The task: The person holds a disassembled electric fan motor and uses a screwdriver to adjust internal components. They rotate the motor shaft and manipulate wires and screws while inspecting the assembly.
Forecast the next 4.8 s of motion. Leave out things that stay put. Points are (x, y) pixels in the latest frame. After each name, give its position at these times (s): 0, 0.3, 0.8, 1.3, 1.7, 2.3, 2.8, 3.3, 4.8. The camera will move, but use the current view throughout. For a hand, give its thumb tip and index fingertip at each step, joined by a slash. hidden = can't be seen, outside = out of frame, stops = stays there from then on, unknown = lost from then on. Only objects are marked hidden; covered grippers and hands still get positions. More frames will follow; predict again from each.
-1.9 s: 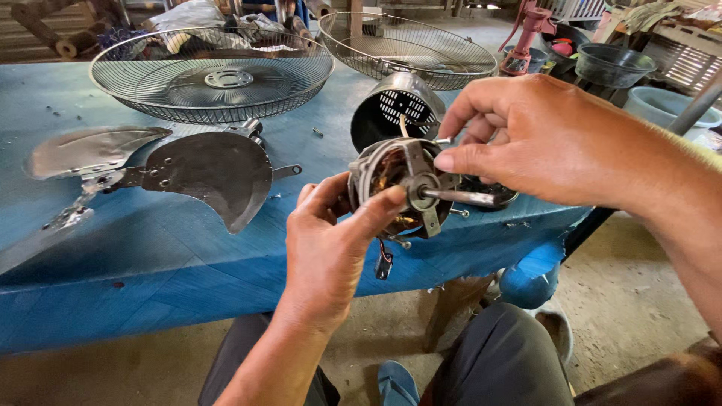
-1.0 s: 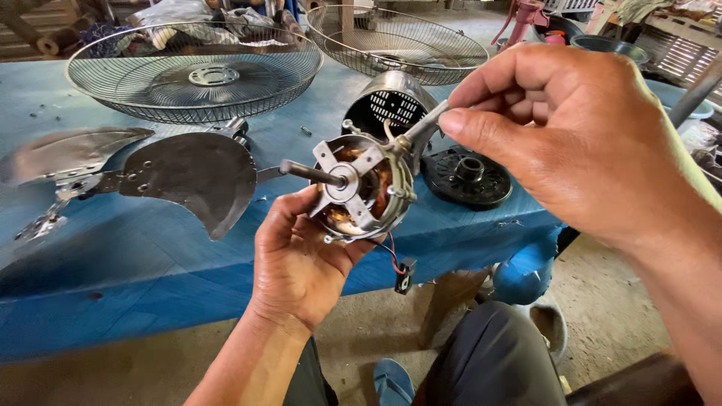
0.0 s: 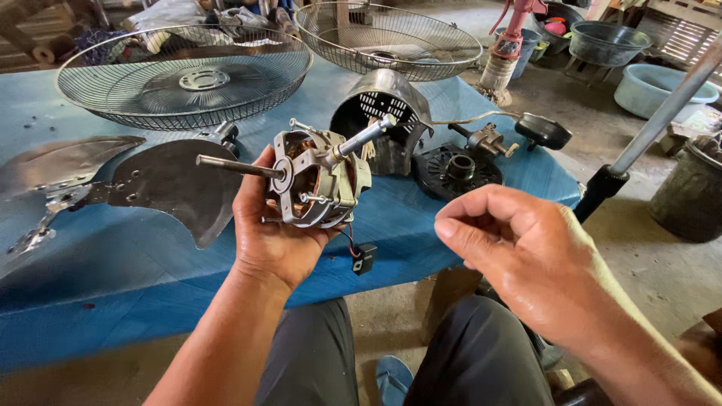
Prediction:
long silver screw: (301, 126) (297, 125) (309, 118) (317, 121) (308, 119) (297, 119) (314, 118) (330, 119) (321, 107)
left hand: (258, 155)/(297, 144) (260, 156)/(302, 146) (263, 150)/(306, 141) (268, 148)/(314, 141) (263, 153)/(297, 140) (260, 150)/(304, 144) (261, 150)/(315, 147) (265, 146)/(325, 150) (282, 141)/(326, 156)
right hand: (442, 226)/(442, 224) (426, 235)/(428, 236) (417, 281)/(416, 286) (410, 278)/(413, 282) (435, 271)/(434, 275) (397, 193)/(402, 203) (351, 224)/(371, 207) (348, 219)/(368, 214) (363, 197)/(364, 181)

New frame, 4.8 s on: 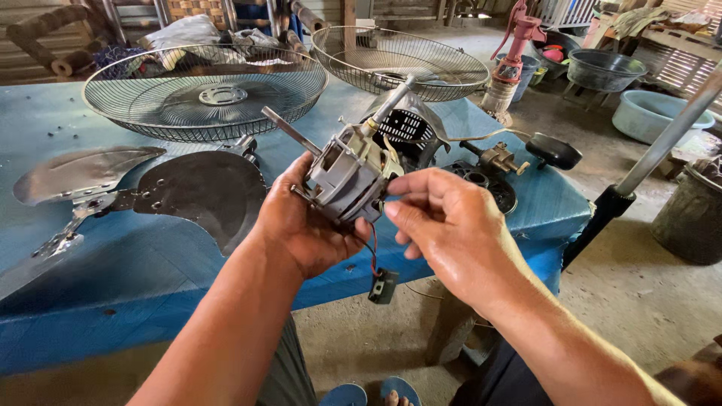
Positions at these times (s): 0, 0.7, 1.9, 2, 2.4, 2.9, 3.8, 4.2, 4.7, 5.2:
metal fan motor with shaft and dangling capacitor: (347, 177) (349, 171) (345, 181) (344, 185) (353, 193) (359, 199) (362, 201) (365, 202) (362, 200) (359, 199)
long silver screw: (344, 122) (311, 131) (351, 124) (355, 128) (368, 145) hidden hidden hidden hidden hidden
left hand: (306, 154)/(348, 168) (331, 178)/(382, 177) (306, 144)/(339, 166) (309, 144)/(342, 167) (322, 149)/(344, 182) (342, 152)/(345, 198) (347, 154)/(342, 202) (350, 155)/(343, 204) (347, 153)/(344, 200) (342, 152)/(344, 196)
right hand: (388, 206)/(387, 191) (385, 176)/(378, 179) (412, 173)/(413, 184) (426, 129)/(427, 134) (362, 129)/(373, 130) (375, 160)/(370, 158) (391, 159)/(376, 158) (394, 160)/(377, 160) (379, 158)/(362, 152) (384, 161)/(373, 161)

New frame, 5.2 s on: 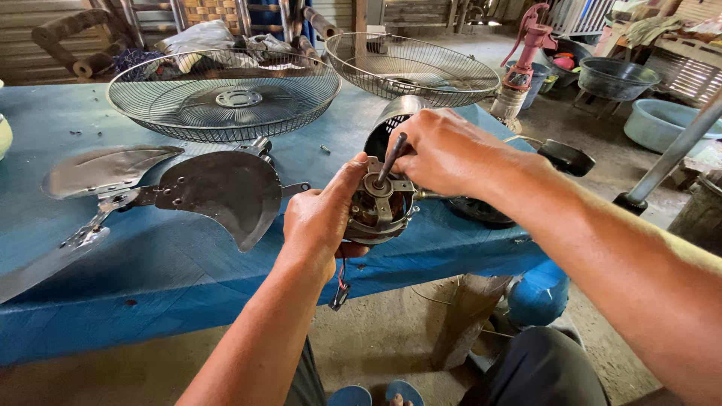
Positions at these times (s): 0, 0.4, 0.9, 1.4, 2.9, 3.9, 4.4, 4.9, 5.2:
metal fan motor with shaft and dangling capacitor: (376, 203) (376, 203) (379, 205) (376, 204) (376, 203) (354, 194) (359, 189) stops
left hand: (361, 157)/(360, 200) (359, 157)/(360, 201) (361, 160)/(361, 203) (362, 157)/(360, 201) (359, 156)/(360, 199) (327, 145)/(350, 181) (337, 144)/(346, 187) (343, 132)/(355, 188) (344, 121)/(349, 185)
right hand: (401, 166)/(390, 166) (399, 170)/(392, 163) (404, 164)/(391, 158) (396, 165)/(407, 172) (402, 168)/(390, 170) (453, 212)/(451, 207) (460, 228)/(460, 228) (461, 220)/(458, 223) (462, 220)/(456, 222)

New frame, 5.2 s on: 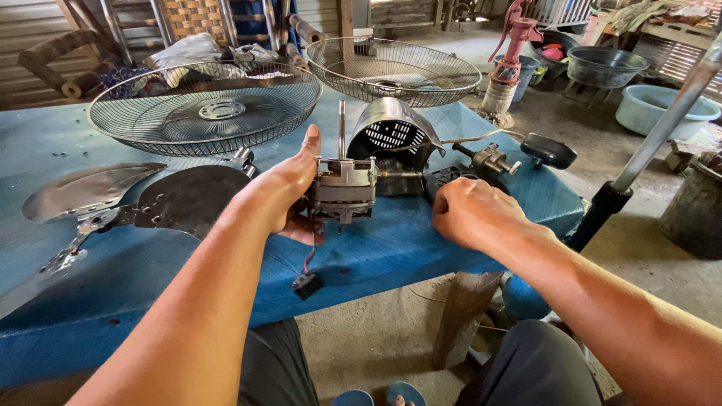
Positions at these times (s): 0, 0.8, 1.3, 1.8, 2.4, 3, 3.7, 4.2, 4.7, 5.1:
long silver screw: hidden hidden hidden (432, 195) (436, 189) (435, 195) (433, 204) (425, 202) (429, 209) (422, 204)
left hand: (318, 126)/(331, 189) (329, 140)/(307, 178) (371, 164)/(388, 157) (422, 186)/(427, 205) (426, 179)/(436, 200) (428, 180)/(429, 191) (418, 189)/(420, 199) (415, 192)/(424, 210) (420, 197)/(424, 212) (417, 196)/(424, 223)
right hand: (444, 217)/(439, 219) (437, 219)/(453, 226) (430, 196)/(430, 209) (443, 191)/(433, 201) (452, 173)/(455, 189) (449, 181)/(446, 207) (453, 197)/(438, 205) (445, 205)/(424, 192) (425, 222)/(428, 204) (422, 219)/(424, 210)

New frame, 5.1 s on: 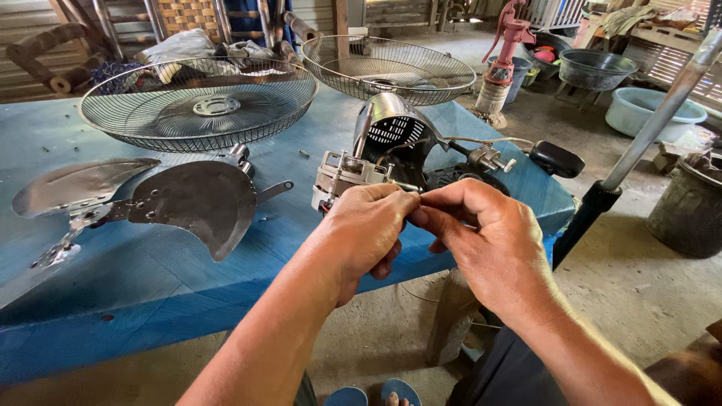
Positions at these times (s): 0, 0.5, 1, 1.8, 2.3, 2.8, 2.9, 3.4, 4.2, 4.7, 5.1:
metal fan motor with shaft and dangling capacitor: (345, 182) (345, 182) (345, 182) (368, 186) (360, 182) (354, 177) (354, 176) (347, 178) (333, 177) stops
long silver screw: (419, 200) (431, 188) (436, 207) (445, 213) (435, 212) (436, 210) (432, 207) (415, 189) (395, 188) (370, 179) (369, 182)
left hand: (414, 191)/(420, 218) (349, 211)/(366, 199) (299, 190)/(303, 186) (380, 179)/(325, 132) (386, 180)/(339, 154) (343, 142)/(340, 153) (338, 138)/(346, 156) (319, 136)/(348, 156) (300, 138)/(342, 155) stops
right hand: (418, 214)/(420, 205) (444, 196)/(442, 198) (450, 211)/(446, 215) (458, 215)/(454, 220) (448, 213)/(443, 220) (452, 215)/(445, 220) (448, 213)/(442, 217) (430, 193)/(425, 196) (406, 194)/(404, 197) (379, 183)/(380, 187) (377, 181)/(377, 187)

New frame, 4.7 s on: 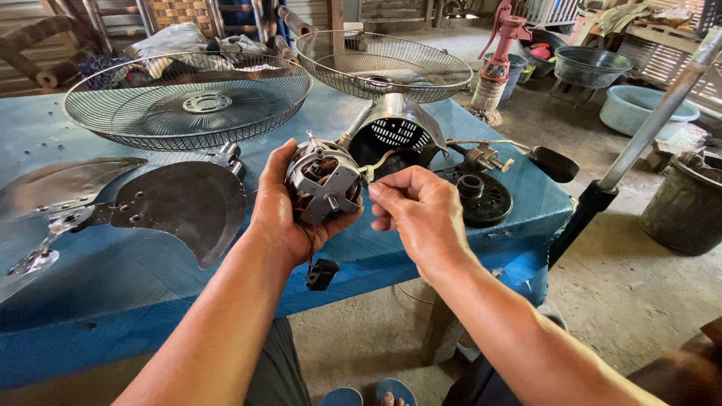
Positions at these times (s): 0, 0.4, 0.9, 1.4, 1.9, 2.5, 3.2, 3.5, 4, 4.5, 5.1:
right hand: (375, 185)/(375, 190) (372, 183)/(373, 189) (369, 177)/(368, 192) (370, 183)/(363, 200) (365, 190)/(367, 199) (370, 184)/(364, 194) (374, 194)/(364, 202) (373, 186)/(361, 198) (372, 188)/(364, 200) (368, 195)/(364, 199) (357, 196)/(358, 218)

